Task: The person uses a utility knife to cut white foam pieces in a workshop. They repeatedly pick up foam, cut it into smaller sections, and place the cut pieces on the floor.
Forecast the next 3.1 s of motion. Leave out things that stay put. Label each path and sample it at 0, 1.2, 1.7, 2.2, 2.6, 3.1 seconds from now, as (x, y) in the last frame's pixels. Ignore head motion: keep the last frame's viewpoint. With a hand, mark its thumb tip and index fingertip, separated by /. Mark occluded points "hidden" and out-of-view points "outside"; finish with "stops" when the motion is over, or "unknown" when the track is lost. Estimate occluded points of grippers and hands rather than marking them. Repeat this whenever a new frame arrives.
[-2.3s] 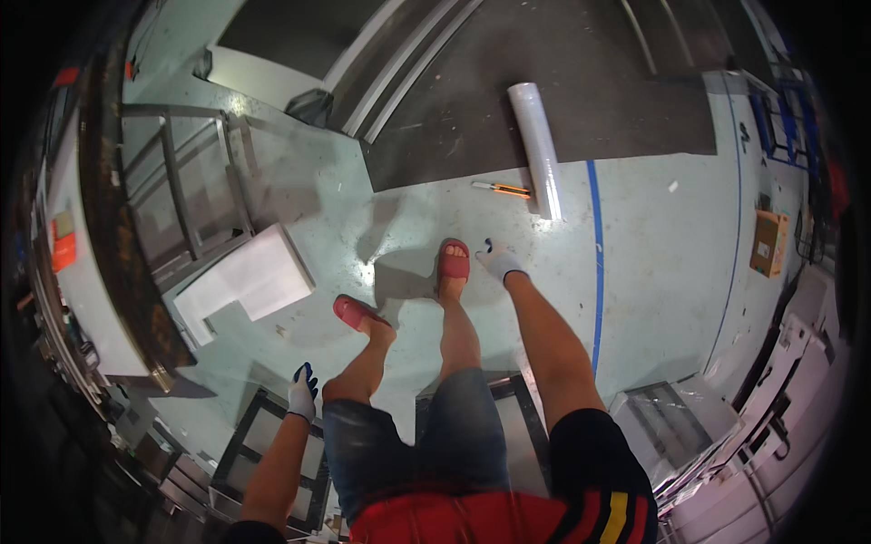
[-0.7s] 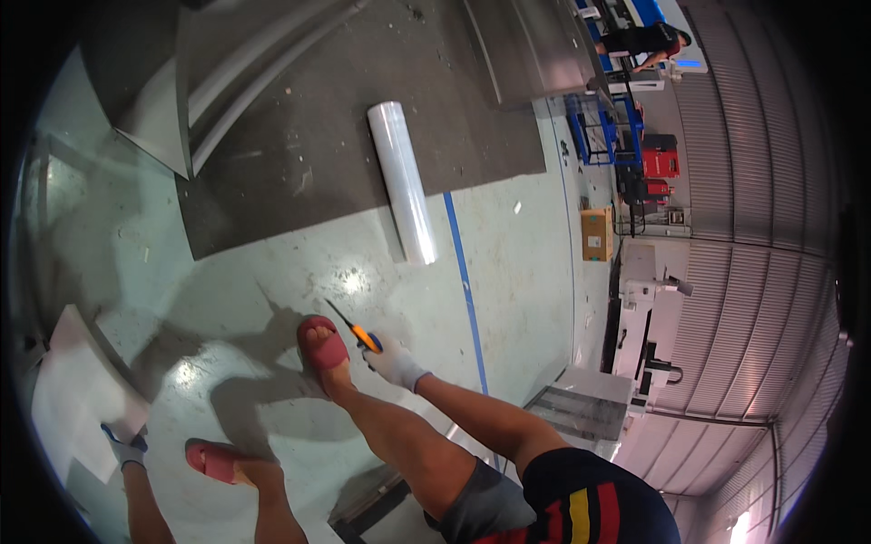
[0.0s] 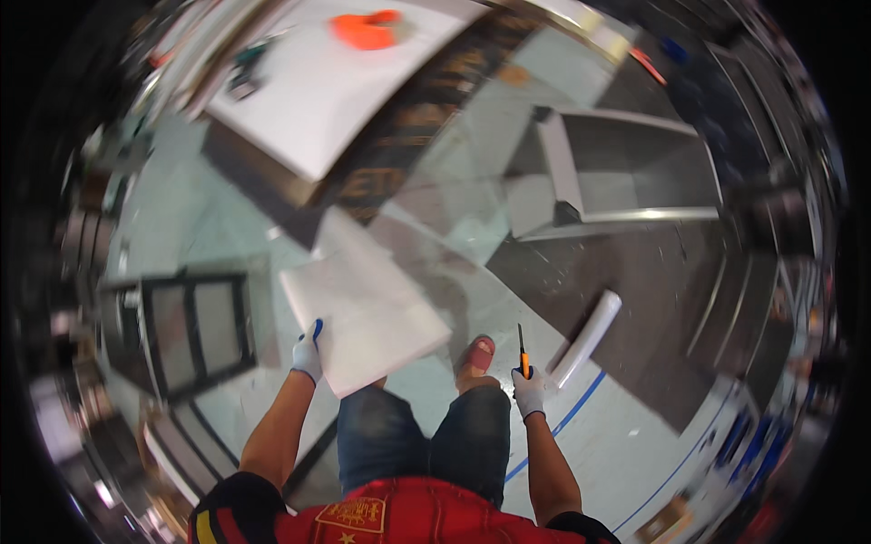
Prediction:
large white foam packing piece: (365, 302) (121, 475) (108, 460) (70, 425) (65, 391) (46, 385)
orange utility knife: (525, 362) (122, 426) (92, 389) (120, 304) (131, 345) (76, 386)
left hand: (317, 324)/(321, 324) outside/(193, 522) (169, 516)/(160, 507) (126, 453)/(124, 448) (118, 409)/(118, 406) (81, 404)/(80, 404)
right hand: (514, 372)/(517, 377) (140, 413)/(137, 393) (116, 377)/(113, 367) (143, 295)/(141, 287) (157, 337)/(154, 333) (96, 374)/(94, 366)

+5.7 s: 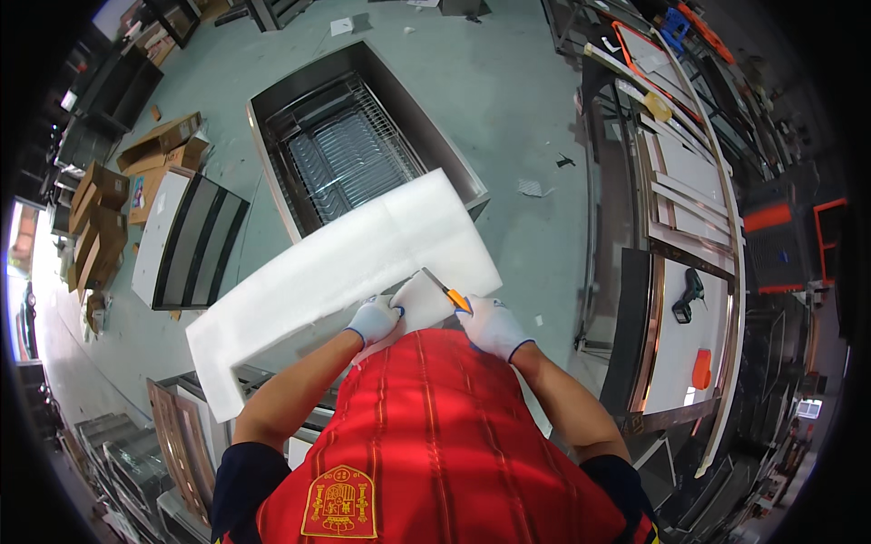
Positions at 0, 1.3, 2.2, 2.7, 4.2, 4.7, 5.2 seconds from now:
large white foam packing piece: (347, 265) (344, 220) (355, 241) (323, 159) (355, 97) stops
orange utility knife: (456, 298) (463, 298) (458, 92) (425, 95) (358, 248) (369, 270) (367, 268)
flat white foam offcut: hidden (415, 231) (468, 232) (295, 334) (266, 257) (261, 254) (281, 264)
left hand: (399, 308)/(394, 299) (392, 232)/(389, 221) (455, 241)/(452, 231) (271, 344)/(273, 327) (290, 269)/(298, 267) (287, 273)/(293, 271) (302, 284)/(308, 283)
right hand: (462, 309)/(471, 306) (465, 311)/(475, 309) (436, 96)/(441, 106) (415, 70)/(414, 69) (357, 271)/(357, 235) (381, 287)/(377, 253) (386, 283)/(387, 258)

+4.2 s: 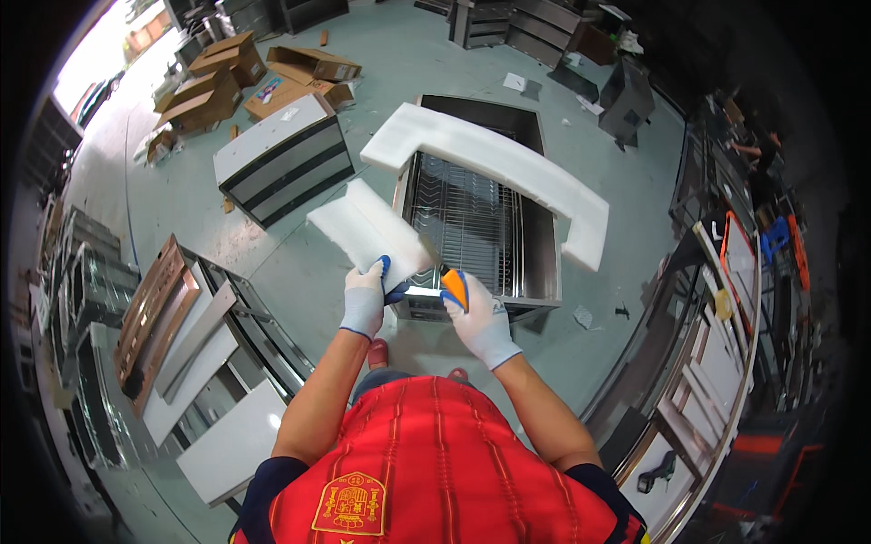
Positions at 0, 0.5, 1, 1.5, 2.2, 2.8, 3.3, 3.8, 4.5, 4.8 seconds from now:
orange utility knife: (452, 283) (448, 305) (448, 302) (455, 313) (450, 292) (494, 273) (522, 265) (572, 234) (470, 199) (388, 178)
flat white foam offcut: (370, 234) (373, 230) (384, 250) (401, 270) (422, 232) (447, 231) (456, 244) (410, 249) (297, 224) (305, 227)
narrow white foam strip: hidden hidden hidden hidden hidden hidden hidden (465, 257) (440, 222) hidden
left hand: (385, 259)/(388, 261) (385, 260)/(386, 262) (390, 278)/(392, 280) (392, 293)/(396, 296) (427, 287)/(421, 282) (439, 303)/(438, 303) (445, 321)/(442, 317) (408, 324)/(408, 314) (301, 262)/(318, 263) (288, 270)/(299, 270)
right hand: (441, 299)/(457, 272) (449, 323)/(461, 296) (455, 324)/(466, 305) (455, 326)/(459, 306) (450, 307)/(463, 277) (484, 287)/(496, 261) (508, 272)/(521, 252) (558, 248)/(569, 241) (446, 204)/(463, 196) (376, 191)/(379, 187)

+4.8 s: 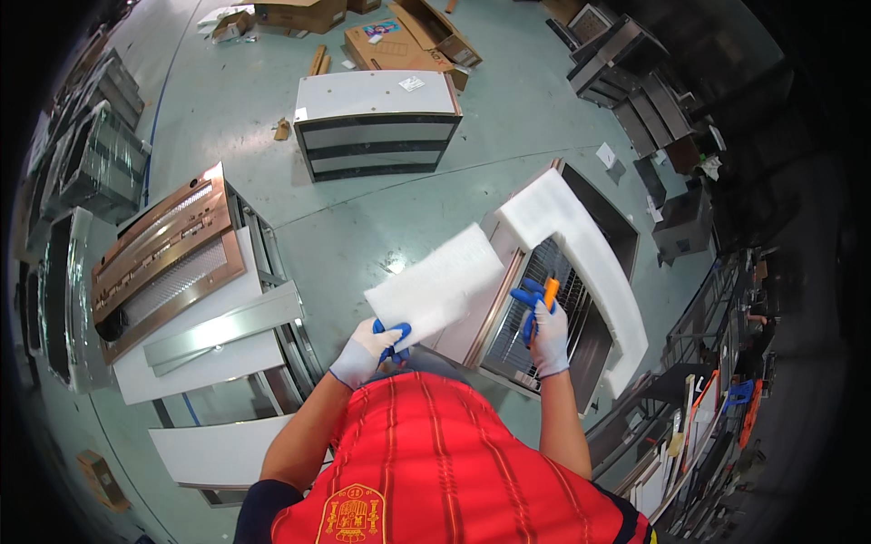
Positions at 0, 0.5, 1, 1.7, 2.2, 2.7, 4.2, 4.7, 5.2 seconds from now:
orange utility knife: (550, 291) (480, 204) (450, 134) (372, 89) (331, 74) (331, 87) (330, 92) (312, 111) (329, 100)
flat white foam offcut: (435, 286) (416, 198) (390, 135) (336, 103) (309, 93) (320, 103) (315, 100) (301, 101) (312, 101)
left hand: (401, 330)/(408, 328) (349, 224)/(355, 228) (356, 140)/(359, 143) (305, 124)/(290, 125) (308, 100)/(287, 105) (319, 101)/(300, 111) (314, 106)/(308, 103) (301, 100)/(299, 90) (309, 97)/(312, 98)
right hand: (535, 299)/(531, 287) (461, 211)/(460, 201) (436, 143)/(429, 130) (362, 95)/(364, 91) (324, 79)/(326, 78) (326, 91)/(329, 89) (326, 95)/(333, 89) (304, 110)/(310, 111) (320, 100)/(326, 102)

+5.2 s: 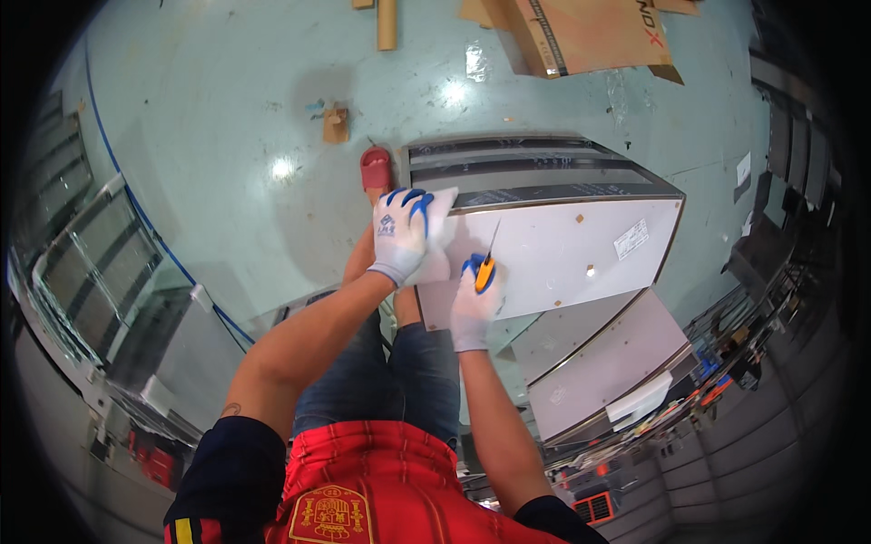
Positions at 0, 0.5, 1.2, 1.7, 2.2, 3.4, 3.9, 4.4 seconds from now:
large white foam packing piece: (640, 400) (640, 400) (640, 400) (640, 400) (640, 400) (652, 414) (661, 440) (631, 421)
orange utility knife: (485, 273) (449, 198) (529, 226) (526, 254) (514, 354) (545, 460) (569, 412) (576, 424)
flat white foam offcut: (435, 231) (424, 237) (448, 233) (416, 231) (359, 149) (567, 440) (585, 395) hidden
left hand: (424, 214)/(426, 198) (429, 247)/(419, 198) (435, 255)/(441, 193) (422, 238)/(423, 178) (387, 127)/(356, 106) (609, 385)/(610, 388) (700, 423)/(707, 414) (654, 381)/(657, 367)
right hand: (464, 264)/(473, 254) (446, 205)/(454, 195) (506, 225)/(521, 218) (512, 263)/(531, 258) (507, 359)/(512, 354) (553, 455)/(549, 452) (576, 407)/(572, 408) (578, 420)/(576, 418)

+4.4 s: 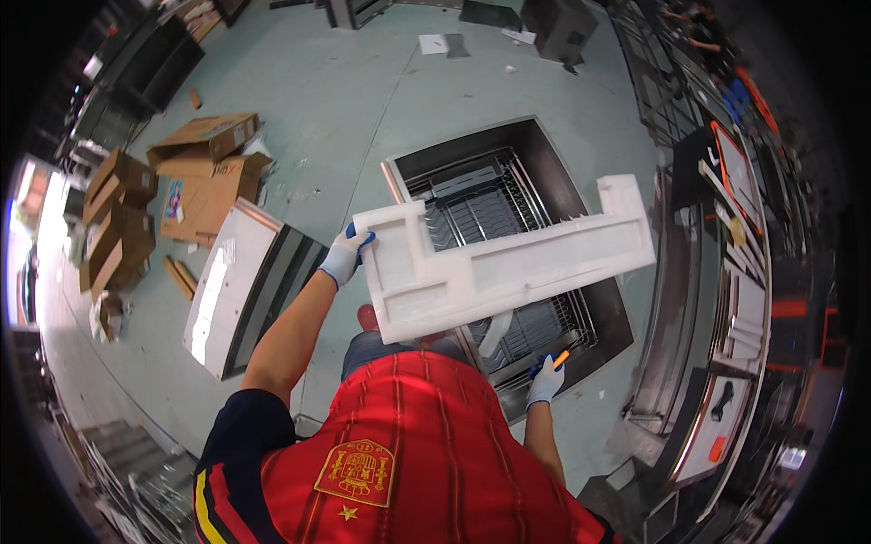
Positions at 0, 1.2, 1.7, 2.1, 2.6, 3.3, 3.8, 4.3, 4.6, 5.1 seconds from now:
large white foam packing piece: (504, 269) (517, 295) (521, 295) (524, 297) (529, 264) (507, 275) (515, 266) stops
orange utility knife: (558, 360) (418, 279) (427, 310) (428, 319) (456, 332) (431, 376) (441, 366) (435, 367) (409, 341) (251, 340)
small white foam block: hidden hidden hidden hidden (416, 314) (404, 341) (404, 323) (403, 301) (325, 309) (251, 387)
left hand: (370, 230)/(371, 221) (393, 278)/(378, 245) (397, 276)/(384, 246) (385, 276)/(374, 252) (393, 306)/(390, 285) (386, 337)/(380, 317) (391, 323)/(376, 306) (383, 306)/(370, 294) (303, 323)/(301, 310) (231, 408)/(253, 389)
right hand: (549, 354)/(548, 354) (418, 292)/(424, 287) (423, 316)/(431, 320) (425, 331)/(435, 334) (454, 334)/(445, 347) (430, 363)/(427, 383) (441, 359)/(438, 377) (436, 373)/(440, 380) (397, 356)/(403, 358) (250, 358)/(253, 352)

